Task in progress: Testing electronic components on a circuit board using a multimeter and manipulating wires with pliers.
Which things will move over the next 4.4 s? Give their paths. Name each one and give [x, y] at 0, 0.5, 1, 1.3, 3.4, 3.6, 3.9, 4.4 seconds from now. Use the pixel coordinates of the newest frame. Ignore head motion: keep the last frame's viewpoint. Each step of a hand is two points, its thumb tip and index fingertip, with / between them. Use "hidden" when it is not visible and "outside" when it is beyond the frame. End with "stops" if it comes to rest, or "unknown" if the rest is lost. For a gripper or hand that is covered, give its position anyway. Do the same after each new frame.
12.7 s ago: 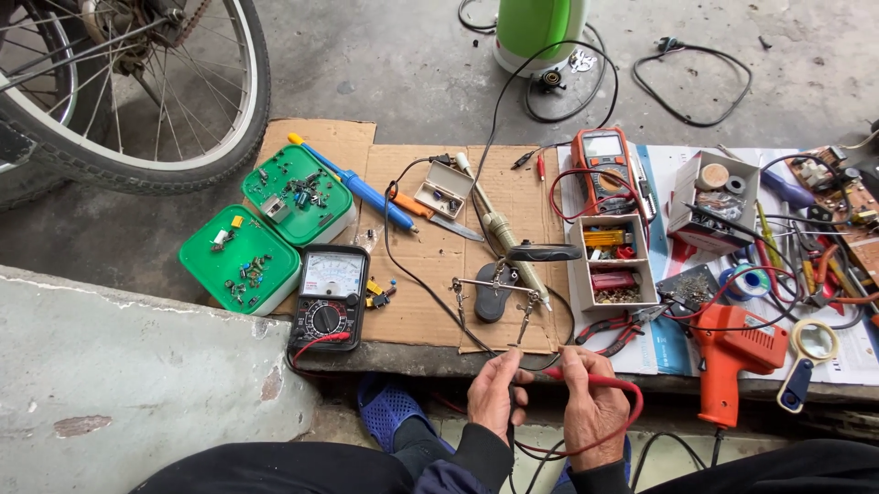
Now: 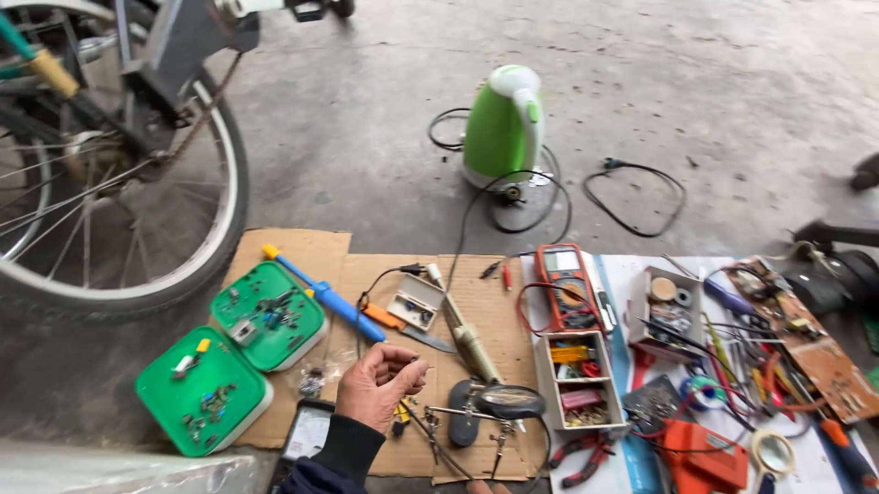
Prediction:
red multimeter probe: hidden hidden [654, 491] [671, 472] hidden hidden hidden hidden
black multimeter probe: hidden hidden [634, 468] [655, 455] hidden hidden hidden hidden
small dark component with long leads: hidden hidden hidden hidden [301, 284] [313, 318] [330, 363] [332, 393]
left hand: [421, 371]/[413, 363] [538, 448]/[555, 421] [575, 479]/[600, 430] outside/[665, 448] [303, 295]/[301, 285] [319, 332]/[310, 327] [326, 379]/[330, 368] [330, 406]/[328, 382]

